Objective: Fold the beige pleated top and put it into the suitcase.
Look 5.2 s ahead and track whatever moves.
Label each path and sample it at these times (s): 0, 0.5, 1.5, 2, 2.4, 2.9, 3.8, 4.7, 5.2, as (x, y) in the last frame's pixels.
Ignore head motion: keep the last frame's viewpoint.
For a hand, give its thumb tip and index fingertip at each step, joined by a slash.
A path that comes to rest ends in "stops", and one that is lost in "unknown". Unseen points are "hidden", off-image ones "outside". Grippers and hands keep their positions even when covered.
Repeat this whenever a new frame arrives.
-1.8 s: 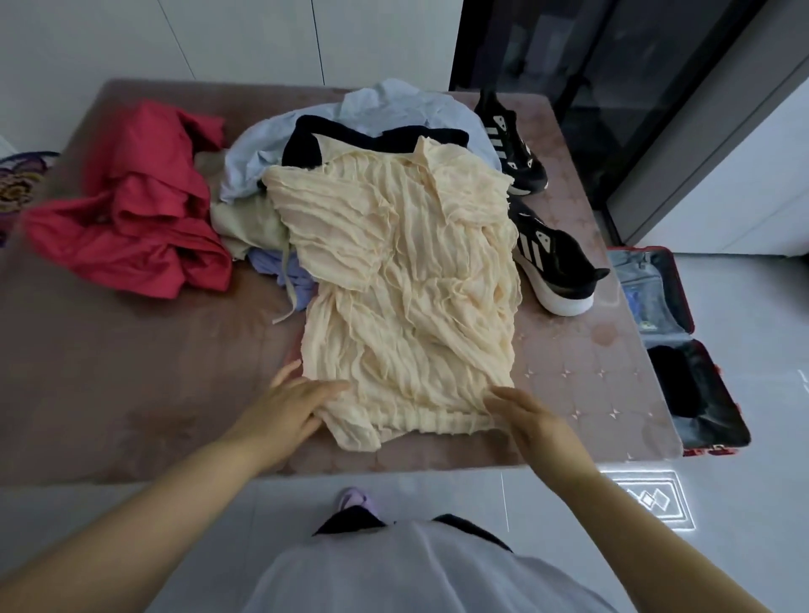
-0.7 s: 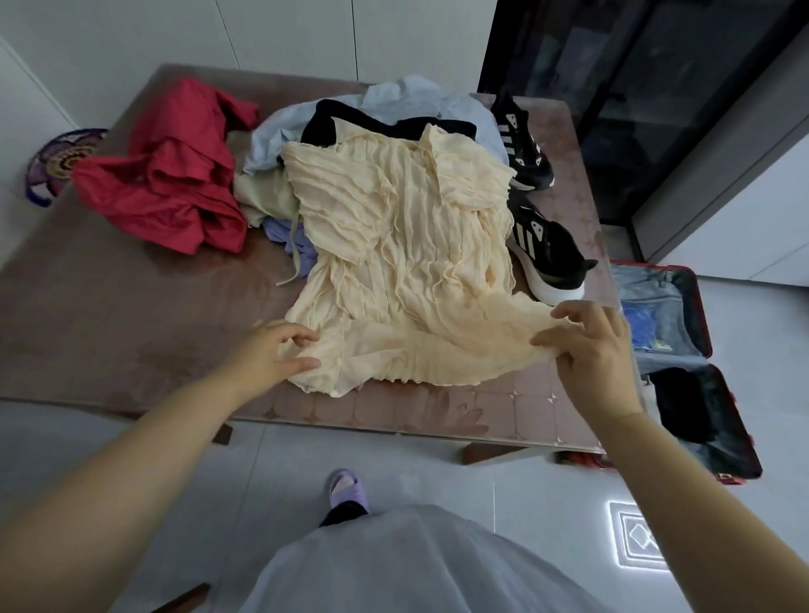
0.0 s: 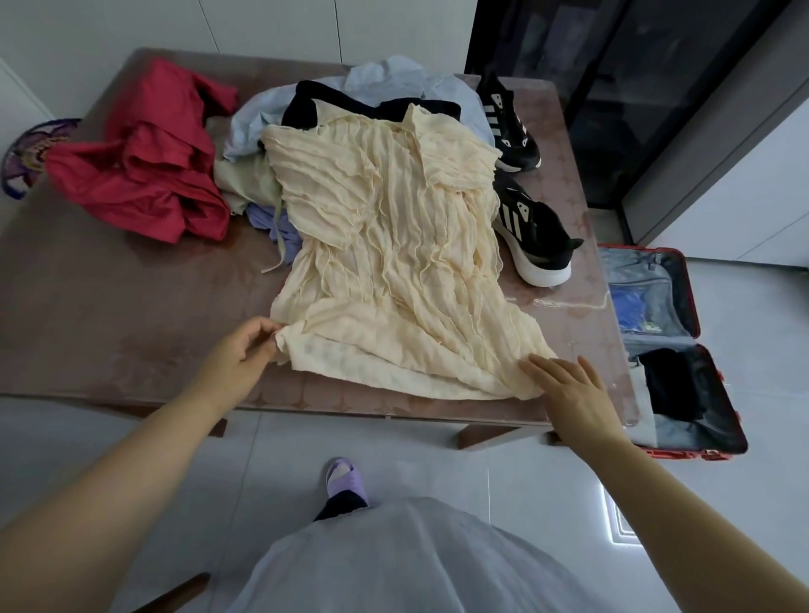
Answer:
beige pleated top: (394, 250) (398, 262) (394, 269) (395, 268) (397, 267) (392, 252) (379, 195) (383, 167) (378, 182)
left hand: (281, 337)/(292, 337) (262, 395)/(277, 397) (230, 383)/(245, 331) (230, 418)/(246, 395) (241, 372)/(243, 374) (245, 274)/(253, 276) (217, 122)/(223, 125) (352, 170)/(358, 143) (339, 254)/(336, 211)
right hand: (556, 410)/(527, 368) (558, 410)/(537, 396) (538, 388)/(562, 361) (512, 434)/(502, 402) (515, 432)/(509, 413) (465, 395)/(475, 378) (541, 163)/(538, 153) (416, 155)/(422, 135) (446, 257)/(464, 210)

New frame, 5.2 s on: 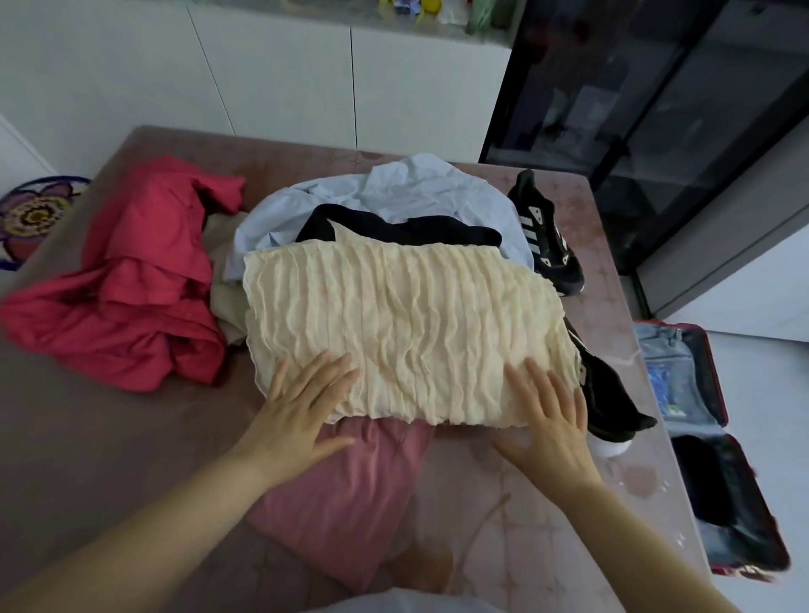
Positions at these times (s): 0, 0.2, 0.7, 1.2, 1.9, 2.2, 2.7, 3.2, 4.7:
beige pleated top: (407, 332) (407, 332) (405, 337) (397, 484) (387, 502) (390, 498) (395, 525) (349, 539) (313, 472)
left hand: (358, 433)/(355, 368) (355, 426)/(346, 362) (269, 412)/(330, 367) (248, 540)/(298, 526) outside/(558, 549) outside/(558, 572) (557, 569)/(549, 554) (374, 543)/(396, 529) (266, 596)/(287, 510)
right hand: (488, 431)/(508, 367) (514, 424)/(517, 352) (566, 397)/(551, 385) (586, 600)/(537, 563) (570, 604)/(585, 543) outside/(577, 546) (593, 608)/(612, 539) (451, 568)/(439, 505) (378, 589)/(347, 542)

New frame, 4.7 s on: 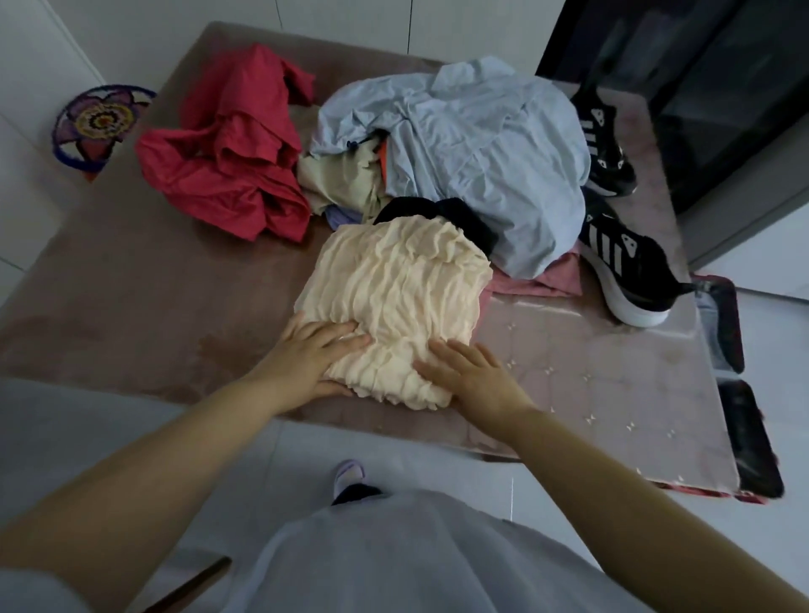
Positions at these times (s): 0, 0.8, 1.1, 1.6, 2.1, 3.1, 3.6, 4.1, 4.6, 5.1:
beige pleated top: (394, 306) (427, 335) (442, 323) (431, 318) (428, 333) (493, 372) outside outside outside outside
left hand: (358, 389)/(373, 332) (388, 311)/(394, 284) (405, 270)/(395, 245) (432, 305)/(427, 264) (419, 342)/(418, 272) (468, 317)/(395, 285) outside/(793, 462) outside outside (806, 431)/(770, 423)
right hand: (444, 400)/(418, 367) (503, 307)/(497, 329) (512, 295)/(512, 314) (444, 306)/(462, 273) (426, 320)/(443, 300) (510, 361)/(516, 350) outside outside outside outside

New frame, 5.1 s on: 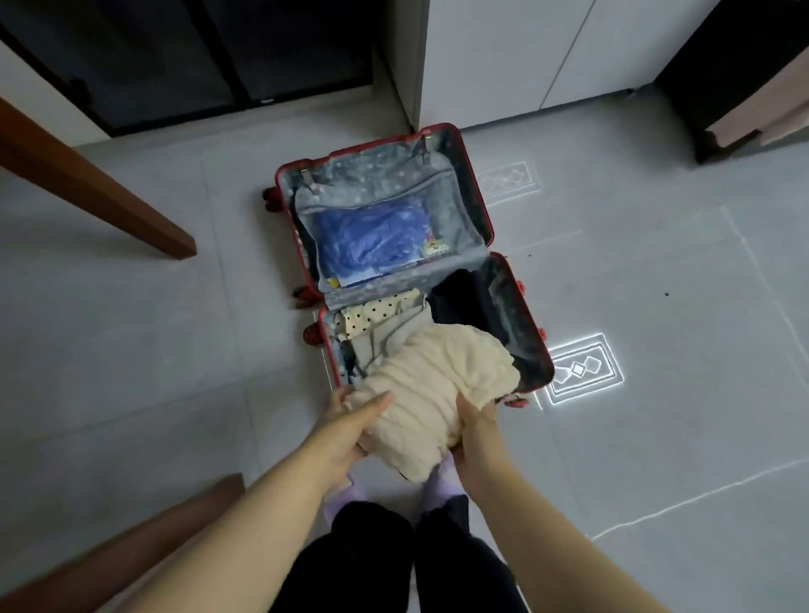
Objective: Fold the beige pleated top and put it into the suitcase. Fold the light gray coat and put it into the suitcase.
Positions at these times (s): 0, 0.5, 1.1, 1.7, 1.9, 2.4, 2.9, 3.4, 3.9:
beige pleated top: (427, 392) (387, 317) (378, 311) stops
left hand: (390, 395)/(370, 387) (358, 308)/(346, 310) (361, 312)/(356, 298) (370, 327)/(369, 306) (374, 331)/(370, 309) (316, 374)/(295, 341) unknown
right hand: (456, 394)/(464, 377) (391, 325)/(402, 316) (381, 312)/(388, 286) (379, 324)/(386, 302) (379, 330)/(387, 305) (333, 380)/(356, 326) outside unknown

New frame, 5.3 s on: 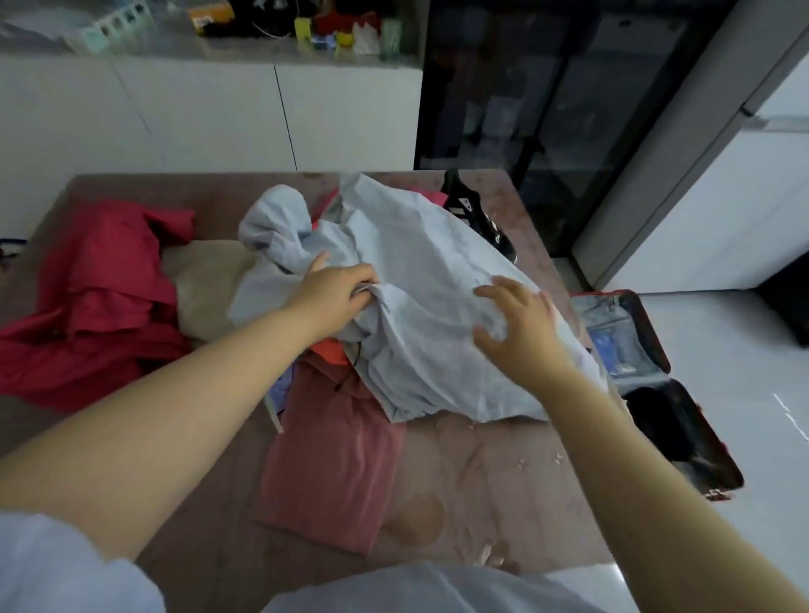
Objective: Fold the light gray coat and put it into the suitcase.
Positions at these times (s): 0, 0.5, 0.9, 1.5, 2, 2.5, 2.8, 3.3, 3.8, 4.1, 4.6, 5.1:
light gray hooded coat: (430, 310) (441, 312) (450, 316) (467, 317) (467, 312) (464, 310) (446, 315) (438, 315) (436, 322) (394, 328) (410, 343) (406, 348)
left hand: (369, 284)/(372, 281) (367, 338)/(360, 249) (408, 258)/(427, 279) (454, 264)/(463, 219) (445, 308)/(444, 274) (449, 155)/(437, 146) (427, 184)/(415, 183) (390, 209)/(376, 215) (337, 208)/(330, 217) (213, 203)/(204, 220) (227, 277)/(250, 258) (295, 285)/(285, 282)
right hand: (476, 331)/(479, 289) (523, 280)/(517, 285) (459, 346)/(464, 250) (512, 258)/(513, 276) (566, 237)/(533, 267) (547, 203)/(563, 188) (488, 292)/(501, 243) (512, 273)/(523, 242) (515, 383)/(575, 309) (489, 387)/(502, 346) (547, 314)/(540, 317) (479, 333)/(485, 307)

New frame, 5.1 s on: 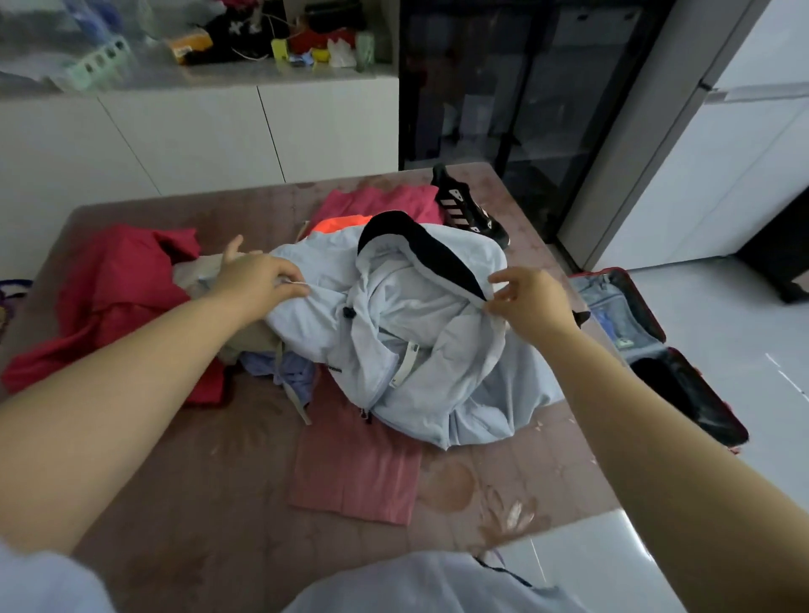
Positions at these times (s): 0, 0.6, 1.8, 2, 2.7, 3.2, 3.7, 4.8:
light gray hooded coat: (417, 331) (393, 327) (417, 342) (415, 346) (403, 330) (429, 339) (729, 417) (661, 459)
left hand: (310, 279)/(300, 278) (227, 268)/(225, 269) (208, 271)/(208, 278) (192, 310)/(190, 314) (308, 306)/(318, 283) (271, 292)/(272, 288) outside (404, 302)/(430, 308)
right hand: (486, 304)/(489, 280) (435, 299)/(451, 280) (413, 377)/(440, 345) (372, 319)/(395, 266) (407, 385)/(419, 373) (550, 282)/(545, 297) outside outside

